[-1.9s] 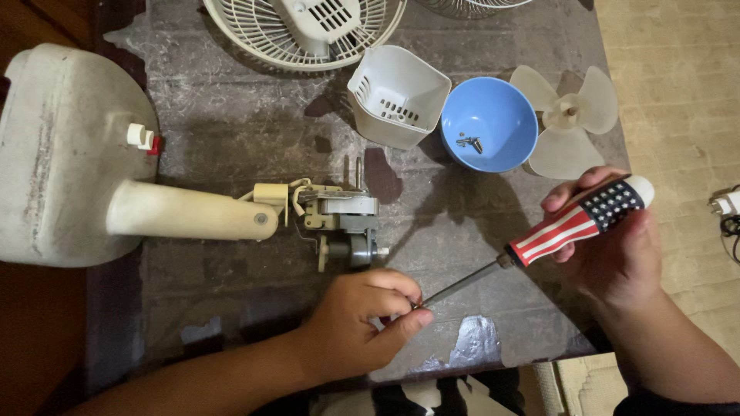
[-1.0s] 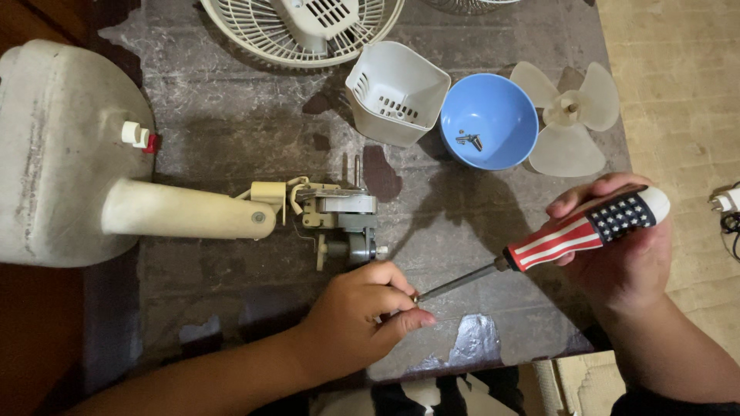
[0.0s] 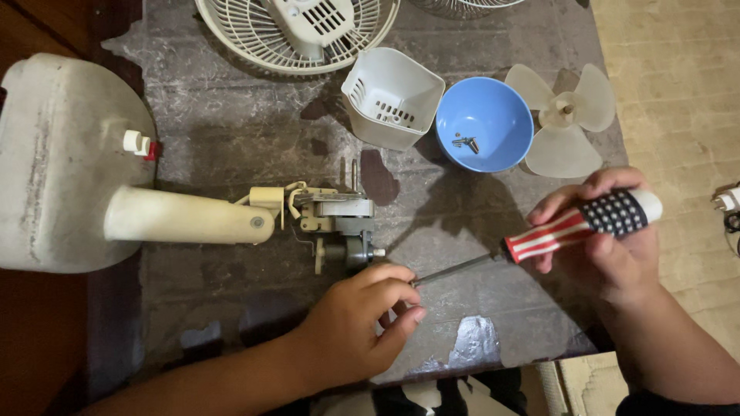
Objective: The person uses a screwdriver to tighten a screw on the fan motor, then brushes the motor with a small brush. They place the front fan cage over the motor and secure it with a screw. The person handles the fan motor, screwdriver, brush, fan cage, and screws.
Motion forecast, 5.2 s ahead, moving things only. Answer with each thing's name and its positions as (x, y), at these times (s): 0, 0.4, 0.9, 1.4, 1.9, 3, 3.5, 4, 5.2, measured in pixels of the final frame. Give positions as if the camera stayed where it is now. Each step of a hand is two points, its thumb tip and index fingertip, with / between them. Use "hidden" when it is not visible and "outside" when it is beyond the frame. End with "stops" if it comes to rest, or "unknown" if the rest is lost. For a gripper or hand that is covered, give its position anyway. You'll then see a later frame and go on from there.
screwdriver with American flag handle: (541, 242) (539, 220) (532, 203) (502, 208) (501, 210) (491, 208) (483, 211) stops
white fan stand with motor: (154, 215) (154, 215) (147, 214) (147, 203) (150, 200) (153, 203) (150, 198) (151, 197) (143, 204)
small metal screw: (413, 283) (415, 270) (415, 249) (393, 247) (394, 249) (386, 243) (378, 239) stops
left hand: (417, 318)/(412, 306) (414, 316)/(405, 289) (352, 281)/(375, 196) (343, 248)/(367, 187) (359, 263)/(374, 204) (370, 253)/(378, 199) (371, 251)/(374, 183) (367, 253)/(373, 181) (373, 257)/(374, 198)
right hand: (600, 243)/(589, 205) (616, 201)/(589, 185) (612, 174)/(583, 170) (571, 182)/(552, 176) (572, 183)/(552, 178) (555, 183)/(538, 173) (544, 192)/(529, 181) (541, 193)/(527, 187) (534, 212)/(530, 186)

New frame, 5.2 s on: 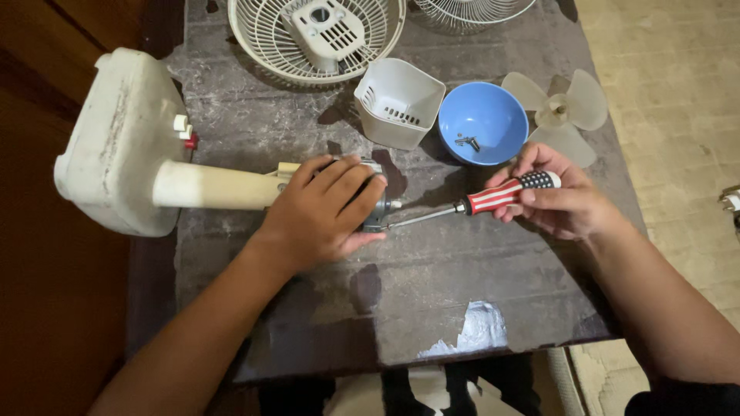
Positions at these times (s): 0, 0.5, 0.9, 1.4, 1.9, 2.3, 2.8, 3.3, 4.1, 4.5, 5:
screwdriver with American flag handle: (479, 202) (479, 215) (483, 210) (477, 203) (471, 220) (472, 207) (474, 202) stops
white fan stand with motor: (192, 186) (185, 186) (186, 162) (184, 117) (182, 102) (175, 90) (173, 93) (178, 103) stops
small metal screw: (385, 226) (381, 220) (383, 212) (377, 181) (378, 174) (374, 170) (371, 168) (372, 172) stops
left hand: (382, 239)/(380, 181) (382, 238)/(375, 175) (387, 234)/(381, 166) (380, 196)/(382, 130) (377, 188)/(385, 121) (374, 184)/(380, 115) (375, 186)/(375, 110) stops
right hand: (527, 195)/(522, 173) (522, 233)/(516, 202) (527, 218)/(518, 201) (503, 233)/(509, 204) (508, 258)/(505, 216) (520, 256)/(524, 206) (517, 253)/(547, 205) (536, 233)/(559, 190) (542, 244)/(563, 209) (545, 239)/(563, 198) (537, 232)/(561, 196)

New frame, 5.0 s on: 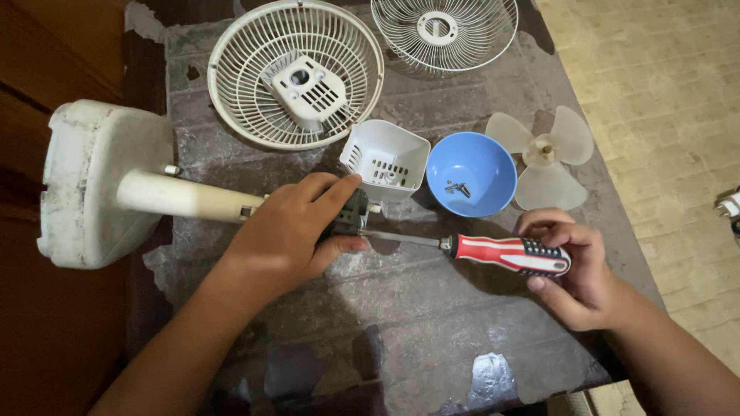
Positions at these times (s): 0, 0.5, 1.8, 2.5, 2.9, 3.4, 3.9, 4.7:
right hand: (537, 281)/(556, 243) (531, 280)/(555, 240) (540, 278)/(545, 234) (530, 261)/(515, 220) (528, 270)/(526, 233) (534, 280)/(531, 232) (526, 275)/(524, 229) (520, 284)/(536, 247)

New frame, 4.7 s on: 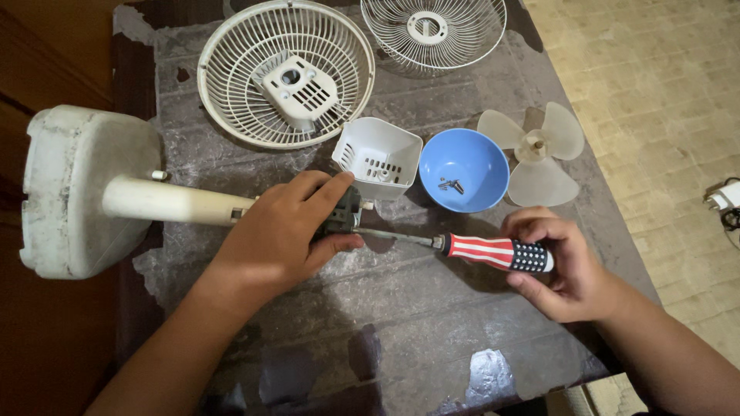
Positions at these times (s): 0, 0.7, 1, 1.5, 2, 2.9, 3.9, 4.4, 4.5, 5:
right hand: (514, 278)/(530, 241) (528, 278)/(533, 244) (526, 281)/(546, 243) (534, 285)/(542, 237) (538, 280)/(531, 240) (517, 287)/(523, 243) (537, 276)/(553, 236) (541, 277)/(542, 231) (535, 277)/(516, 229) (531, 281)/(517, 235)

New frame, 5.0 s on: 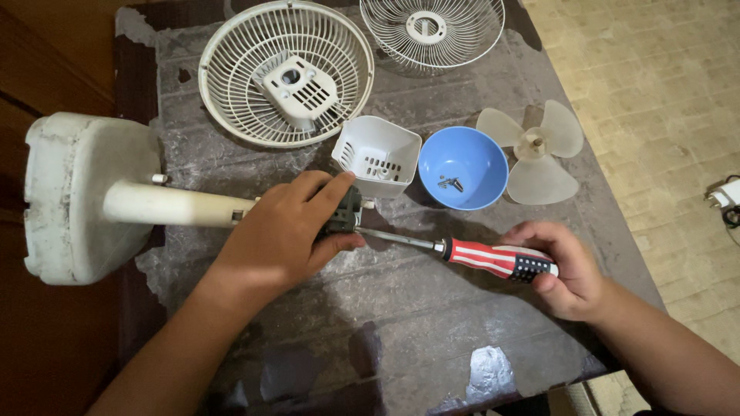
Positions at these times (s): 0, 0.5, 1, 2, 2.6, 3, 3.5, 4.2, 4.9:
screwdriver with American flag handle: (460, 252) (467, 253) (453, 259) (420, 287) stops
white fan stand with motor: (150, 205) (149, 211) (160, 199) (168, 287) (164, 200) (160, 183) (144, 175) (138, 177) (136, 176)
small wooden brush with orange bristles: hidden hidden hidden hidden hidden hidden (490, 227) (366, 179) (376, 184)
left hand: (363, 250)/(348, 175) (362, 252)/(350, 179) (362, 251)/(352, 179) (340, 313)/(360, 246) (344, 270)/(349, 205) (343, 261)/(339, 188) (340, 260)/(327, 194) (339, 272)/(322, 202) (337, 268)/(321, 200)
right hand: (528, 280)/(514, 234) (538, 262)/(525, 241) (500, 251)/(495, 244) (517, 205)/(517, 176) (501, 196)/(504, 179) (547, 187)/(549, 174) (515, 201)/(529, 178) (377, 174)/(386, 141) (371, 162)/(379, 139)

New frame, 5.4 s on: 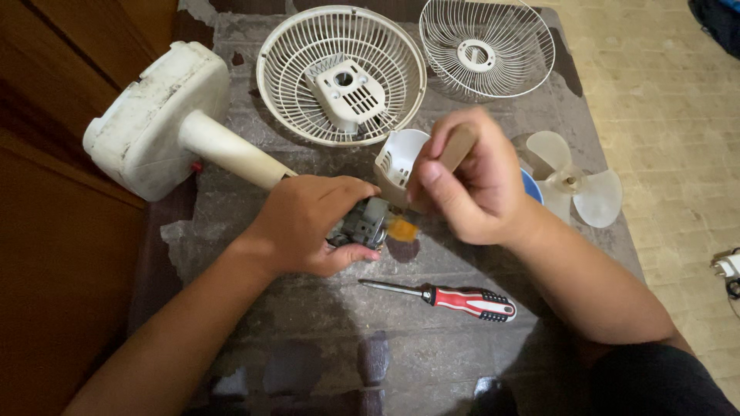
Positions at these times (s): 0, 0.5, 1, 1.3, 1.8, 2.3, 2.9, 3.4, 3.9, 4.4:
small wooden brush with orange bristles: (432, 183) (426, 179) (443, 178) (441, 174) (430, 165) (414, 182) (433, 184) (423, 200) (427, 213) (448, 247)
right hand: (432, 163)/(443, 141) (431, 163)/(441, 143) (442, 166)/(458, 141) (446, 157)/(463, 132) (430, 157)/(444, 137) (412, 170)/(417, 154) (412, 183)/(433, 176) (410, 201)/(438, 197) (417, 217)/(460, 205) (443, 268)/(446, 247)

